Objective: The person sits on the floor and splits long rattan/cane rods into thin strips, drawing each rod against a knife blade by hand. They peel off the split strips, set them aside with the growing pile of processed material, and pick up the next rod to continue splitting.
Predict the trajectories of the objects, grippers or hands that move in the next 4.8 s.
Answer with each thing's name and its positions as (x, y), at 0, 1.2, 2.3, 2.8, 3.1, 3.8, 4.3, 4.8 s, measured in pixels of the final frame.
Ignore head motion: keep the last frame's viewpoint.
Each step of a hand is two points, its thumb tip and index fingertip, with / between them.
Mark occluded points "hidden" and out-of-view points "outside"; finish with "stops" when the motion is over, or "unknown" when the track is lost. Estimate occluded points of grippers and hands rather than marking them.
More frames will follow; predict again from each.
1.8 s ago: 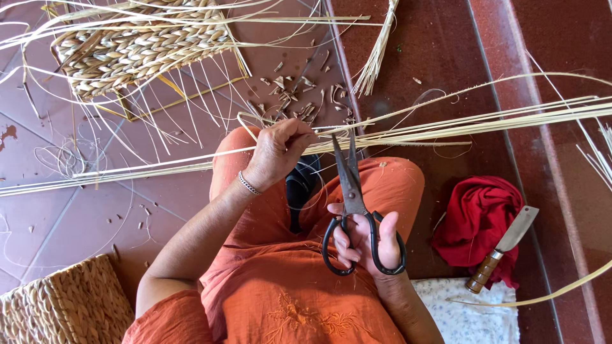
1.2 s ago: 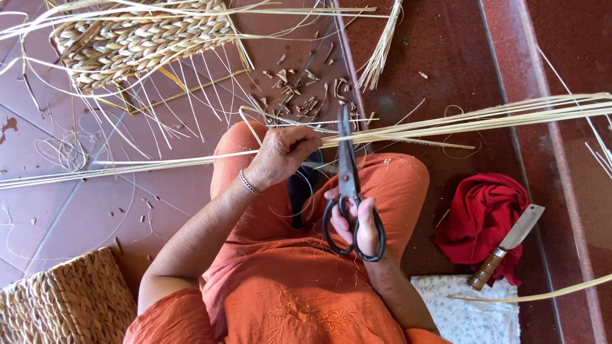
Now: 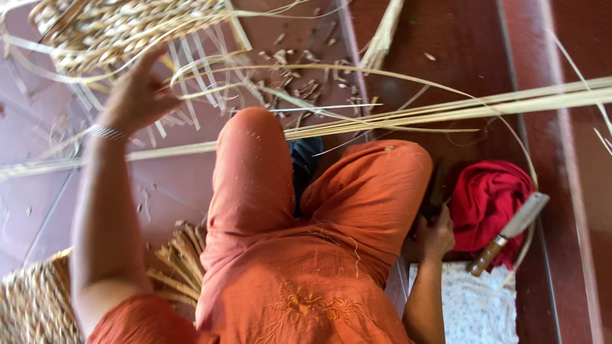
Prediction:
black-handled scissors: (433, 199) (433, 215) stops
wooden-handled knife: (509, 232) (509, 232) (509, 232) (509, 232) (517, 245) (530, 254) (355, 215) (329, 229)
long pale rattan strip: (344, 69) (289, 101) (206, 139) (237, 167) (227, 164) (233, 157) (197, 158) (189, 153)
left hand: (180, 102)/(164, 51) (69, 132)/(49, 109) (265, 149)/(268, 132) (310, 166)/(312, 155) (296, 166)/(301, 157) (321, 172)/(324, 166) (312, 209)/(317, 195) (302, 222)/(308, 208)
right hand: (419, 212)/(445, 198) (377, 108)/(365, 106) (296, 145)/(289, 144) (363, 162)/(360, 160) (484, 223)/(498, 222) (519, 246)/(549, 237) (383, 218)/(348, 189) (360, 234)/(330, 229)

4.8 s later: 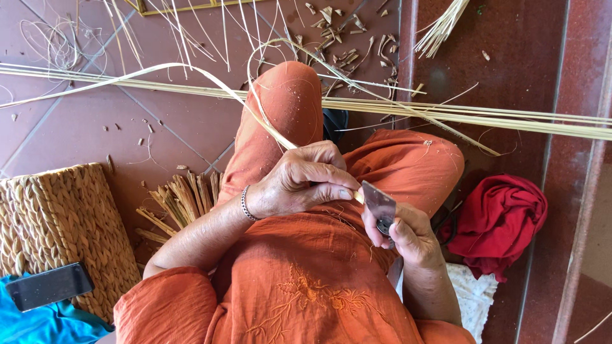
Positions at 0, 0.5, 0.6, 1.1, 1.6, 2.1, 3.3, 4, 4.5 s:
wooden-handled knife: (382, 214) (379, 221) (379, 222) (378, 222) (386, 215) (397, 220) (379, 214) (397, 215) (409, 221)
long pale rattan strip: (239, 99) (249, 103) (251, 103) (254, 103) (254, 113) (258, 124) (265, 139) (275, 150) (286, 162)
left hand: (347, 201)/(357, 188) (348, 208)/(359, 195) (349, 209)/(361, 197) (350, 212)/(362, 199) (352, 212)/(369, 186) (357, 209)/(369, 201) (362, 214)/(375, 203) (357, 209)/(366, 199) (355, 218)/(373, 191)
right hand: (400, 224)/(365, 213) (392, 232)/(364, 201) (389, 234)/(364, 201) (386, 236)/(363, 203) (394, 231)/(378, 208) (402, 238)/(368, 199) (384, 233)/(370, 209) (395, 235)/(371, 192) (412, 239)/(376, 229)

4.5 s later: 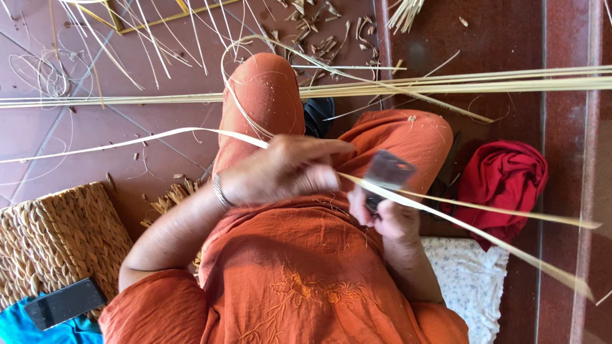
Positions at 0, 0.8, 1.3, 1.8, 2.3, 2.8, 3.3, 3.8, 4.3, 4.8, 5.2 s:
wooden-handled knife: (383, 183) (400, 186) (376, 200) (408, 163) (436, 130) (430, 78) (429, 75) (361, 105) (351, 128) (385, 134) (362, 140)
long pale rattan strip: (258, 143) (274, 151) (332, 192) (257, 141) (308, 154) (296, 109) (284, 70) (316, 99) (328, 123) (317, 121) (326, 132)
left hand: (332, 189)/(347, 159) (346, 178)/(356, 169) (323, 190)/(338, 185) (267, 266)/(265, 266) (300, 157)/(305, 154) (288, 111)/(294, 110) (279, 79)/(284, 75) (305, 102)/(315, 92) (322, 130)/(327, 124) (302, 122)/(310, 122) (316, 136)/(325, 130)
right hand: (395, 204)/(359, 200) (412, 199)/(369, 164) (398, 224)/(355, 223) (395, 336)/(362, 330) (457, 136)/(420, 122) (450, 66)/(424, 58) (449, 64)/(411, 44) (376, 107)/(344, 87) (366, 137)/(334, 113) (401, 150)/(371, 117) (378, 155)/(352, 117)

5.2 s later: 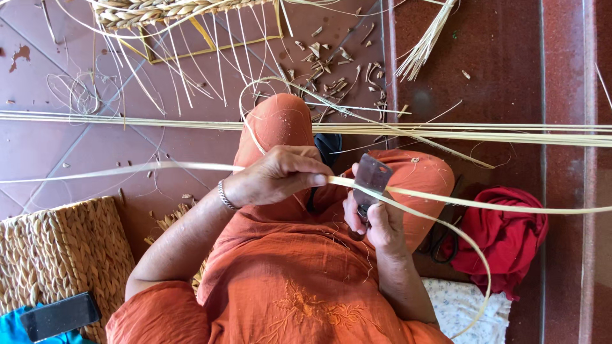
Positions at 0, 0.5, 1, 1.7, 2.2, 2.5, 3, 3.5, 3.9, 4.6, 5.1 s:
wooden-handled knife: (367, 191) (351, 191) (378, 205) (381, 213) (374, 218) (380, 222) (375, 222) (383, 211) (375, 211) (382, 203) (421, 202)
long pale rattan strip: (333, 180) (339, 187) (340, 192) (346, 198) (349, 212) (351, 214) (351, 215) (342, 203) (344, 203) (337, 197) (341, 157)
left hand: (323, 183)/(332, 178) (330, 194)/(342, 181) (328, 195)/(342, 186) (334, 199)/(345, 190) (340, 215)/(349, 204) (342, 224)/(355, 207) (343, 221)/(352, 210) (332, 211)/(345, 192) (333, 208)/(342, 200) (328, 199)/(335, 192) (327, 164)/(332, 157)
right hand: (381, 207)/(359, 168) (364, 207)/(336, 191) (385, 225)/(359, 183) (390, 234)/(366, 190) (380, 239)/(355, 201) (384, 244)/(358, 206) (380, 245)/(355, 210) (385, 233)/(356, 209) (377, 234)/(353, 199) (390, 227)/(362, 190) (443, 211)/(401, 179)

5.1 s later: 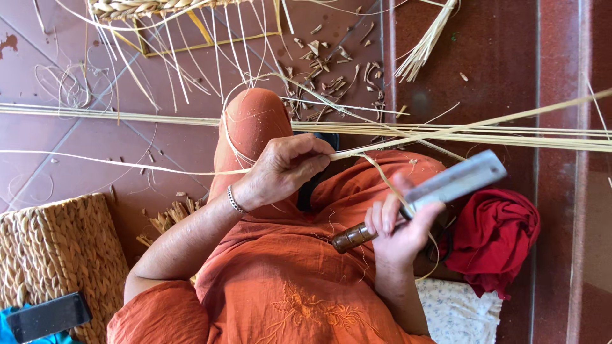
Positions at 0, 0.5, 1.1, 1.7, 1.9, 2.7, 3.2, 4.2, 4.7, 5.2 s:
wooden-handled knife: (419, 201) (395, 191) (408, 189) (334, 200) (343, 183) (358, 178) (356, 181) (437, 152) (391, 169) (333, 177)
long pale rattan strip: (339, 155) (346, 150) (294, 65) (393, 131) (377, 150) (330, 118) (133, 83) (307, 157) (314, 152) (316, 167)
short thin rattan offcut: (382, 175) (379, 192) (384, 180) (427, 159) (427, 159) (427, 159) (427, 159) (403, 168) (381, 188) (376, 229)
left hand: (326, 162)/(331, 155) (340, 157)/(344, 151) (293, 77)/(298, 76) (387, 143)/(398, 126) (373, 144)/(382, 125) (326, 118)/(328, 117) outside/(259, 1) (271, 166)/(277, 161) (281, 163)/(286, 152) (305, 172)/(306, 166)
right hand: (440, 210)/(399, 178) (378, 188)/(382, 162) (409, 177)/(404, 159) (346, 174)/(329, 166) (348, 163)/(346, 170) (348, 170)/(349, 177) (361, 164)/(348, 176) (441, 167)/(442, 126) (393, 171)/(390, 142) (337, 186)/(334, 167)

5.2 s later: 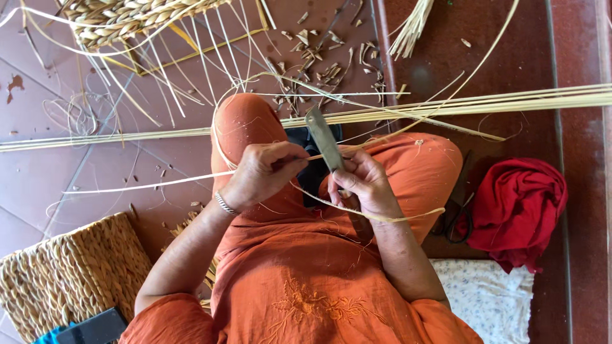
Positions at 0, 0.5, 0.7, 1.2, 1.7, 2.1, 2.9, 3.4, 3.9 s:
wooden-handled knife: (335, 164) (384, 146) (384, 138) (386, 131) (314, 146) (332, 138) (343, 140) (346, 140) (369, 137)
long pale rattan strip: (316, 157) (316, 148) (311, 139) (300, 126) (300, 142) (282, 144) (264, 137) (278, 139) (242, 141)
short thin rattan offcut: (373, 216) (381, 196) (398, 187) (400, 178) (372, 229) (373, 218) (380, 226) (386, 233) (398, 230)
left hand: (305, 164)/(305, 157) (229, 175)/(235, 167) (200, 173)/(206, 165) (167, 158)/(173, 150) (296, 149)/(296, 143) (250, 155)/(250, 154) (216, 150)/(214, 124) (265, 143)/(265, 141) (199, 149)/(200, 145)
right hand: (339, 173)/(334, 154) (388, 145)/(385, 124) (387, 135)/(386, 117) (388, 127)/(385, 115) (315, 151)/(313, 142) (333, 138)/(332, 131) (340, 134)/(342, 128) (344, 138)/(345, 132) (370, 131)/(372, 127)

